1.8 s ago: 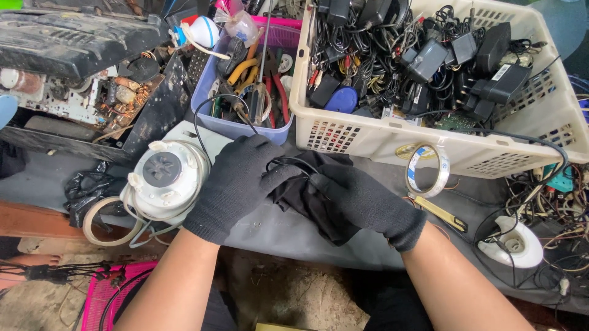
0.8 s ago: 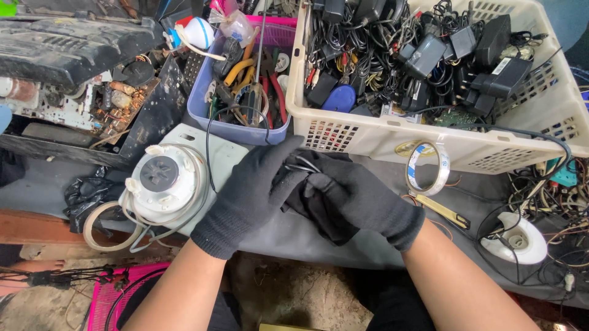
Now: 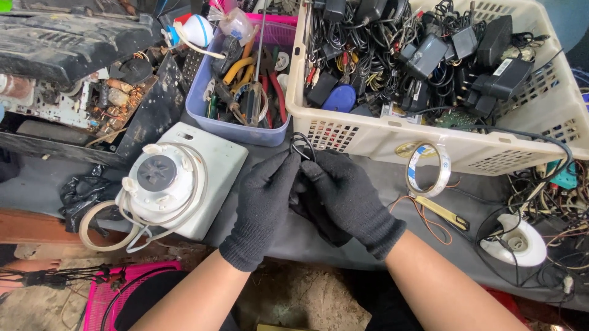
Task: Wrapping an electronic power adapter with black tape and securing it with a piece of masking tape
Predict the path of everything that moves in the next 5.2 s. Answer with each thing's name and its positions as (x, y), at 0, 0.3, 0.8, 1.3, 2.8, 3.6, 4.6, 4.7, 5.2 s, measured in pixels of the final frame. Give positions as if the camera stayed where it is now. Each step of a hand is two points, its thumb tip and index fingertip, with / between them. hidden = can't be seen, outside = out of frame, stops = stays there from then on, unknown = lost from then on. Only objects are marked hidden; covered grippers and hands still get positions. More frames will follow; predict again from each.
black power adapter with cable: (300, 165) (299, 171) (240, 181) (244, 178) (303, 163) (292, 193) (299, 184) (301, 186) (305, 205)
left hand: (298, 151)/(298, 146) (295, 154)/(299, 167) (334, 182)/(336, 165) (321, 182)/(314, 177) (301, 146)/(301, 126) (302, 150)/(306, 143) (316, 139)/(316, 148) (311, 137)/(314, 152) (327, 134)/(326, 146)
right hand: (299, 158)/(302, 171) (301, 166)/(292, 178) (361, 127)/(346, 136) (340, 137)/(338, 153) (307, 139)/(300, 146) (294, 153)/(287, 150) (291, 175)/(293, 162) (293, 167)/(296, 150) (319, 136)/(300, 147)

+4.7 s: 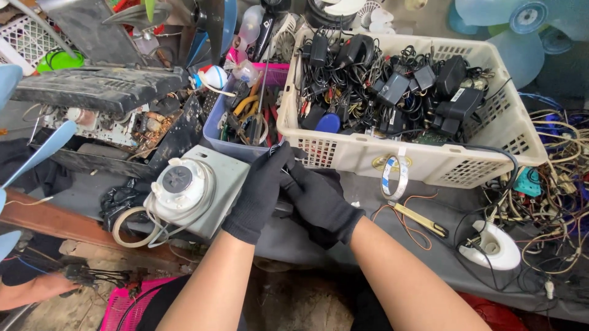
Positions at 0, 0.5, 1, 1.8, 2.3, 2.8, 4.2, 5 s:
black power adapter with cable: (285, 188) (284, 198) (306, 183) (301, 183) (306, 195) (324, 193) (317, 200) (325, 190)
left hand: (292, 150)/(296, 163) (301, 146)/(305, 158) (321, 203)/(312, 181) (310, 190)/(307, 168) (315, 189)/(312, 172) (322, 197)/(336, 175) (309, 192)/(300, 197) (316, 191)/(306, 201)
right hand: (276, 171)/(282, 162) (289, 143)/(277, 152) (348, 130)/(331, 138) (324, 171)/(321, 175) (316, 175)/(319, 178) (323, 183)/(324, 194) (317, 201)/(310, 188) (328, 185)/(328, 166)

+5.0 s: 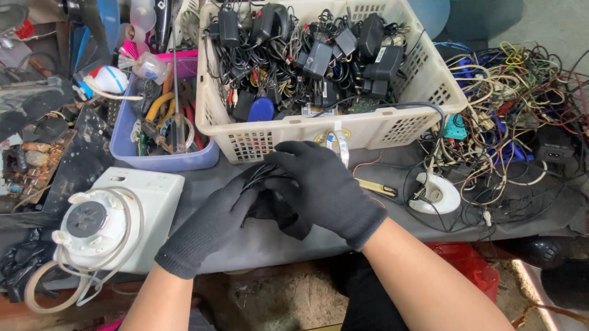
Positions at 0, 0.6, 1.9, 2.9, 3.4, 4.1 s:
black power adapter with cable: (267, 184) (288, 197) (286, 199) (271, 178) (266, 178) (272, 180)
tape roll with blue and white core: (338, 147) (333, 151) (339, 153) (275, 208) (263, 206) (270, 209)
left hand: (259, 186)/(252, 199) (263, 186)/(259, 185) (257, 197)/(263, 190) (251, 197)/(263, 186) (246, 200)/(259, 190) (263, 182)/(268, 196)
right hand: (267, 180)/(262, 159) (337, 128)/(338, 133) (360, 156)/(337, 128) (267, 183)/(270, 190) (252, 182)/(266, 203) (259, 187)/(267, 195)

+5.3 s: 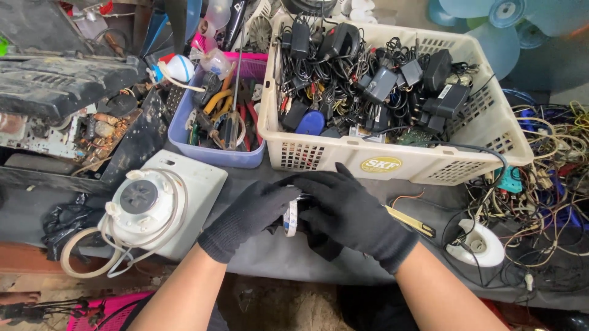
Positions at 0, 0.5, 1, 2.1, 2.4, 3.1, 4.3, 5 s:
black power adapter with cable: (308, 207) (310, 214) (308, 208) (310, 210) (306, 211) (301, 201) (283, 207) (292, 221)
tape roll with blue and white core: (291, 217) (287, 213) (290, 209) (295, 201) (290, 205) (290, 196) (277, 163) (272, 164)
black cloth: (318, 234) (318, 234) (318, 234) (318, 234) (318, 234) (318, 234) (298, 204) (296, 203)
left hand: (296, 184)/(294, 196) (295, 184)/(291, 201) (300, 182)/(286, 209) (298, 187)/(301, 165) (294, 186)/(295, 172) (279, 172)/(288, 166) (278, 169)/(280, 178) (278, 170)/(283, 168)
right hand: (301, 211)/(292, 178) (296, 216)/(291, 175) (293, 204)/(290, 175) (299, 179)/(295, 175) (293, 185)/(293, 168) (299, 189)/(291, 169) (286, 188)/(286, 184) (282, 197)/(284, 191)

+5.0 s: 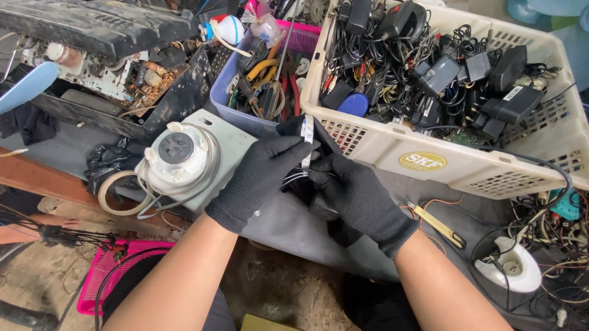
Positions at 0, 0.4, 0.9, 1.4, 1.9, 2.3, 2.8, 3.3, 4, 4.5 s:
black power adapter with cable: (318, 200) (317, 212) (323, 198) (324, 197) (323, 204) (324, 200) (328, 211) (327, 216) (339, 221) (337, 212)
tape roll with blue and white core: (307, 139) (308, 138) (325, 157) (312, 186) (298, 186) (302, 181) (305, 181) (305, 171) (302, 165) (308, 160)
black cloth: (324, 184) (322, 183) (333, 193) (323, 182) (326, 175) (321, 169) stops
left hand: (313, 146)/(318, 145) (312, 152)/(318, 148) (315, 193)/(319, 174) (299, 176)/(312, 169) (293, 172)/(301, 175) (301, 174)/(311, 173) (312, 168)/(319, 167) (315, 167)/(320, 167) (313, 192)/(314, 162) (318, 185)/(319, 166)
right hand: (312, 174)/(314, 170) (306, 184)/(311, 170) (332, 153)/(332, 156) (326, 148)/(323, 150) (321, 158)/(319, 163) (324, 152)/(315, 157) (323, 162)/(317, 165) (320, 165)/(312, 171) (323, 176)/(316, 180) (327, 183)/(322, 184)

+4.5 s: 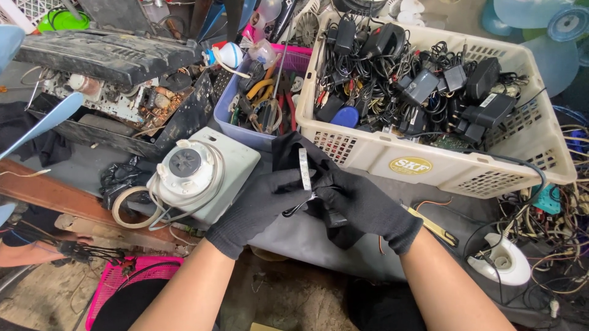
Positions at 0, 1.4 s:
black power adapter with cable: (333, 214) (452, 226)
tape roll with blue and white core: (305, 169) (442, 162)
left hand: (315, 191)/(315, 174) (437, 195)/(436, 189)
right hand: (323, 189)/(318, 190) (441, 201)/(437, 211)

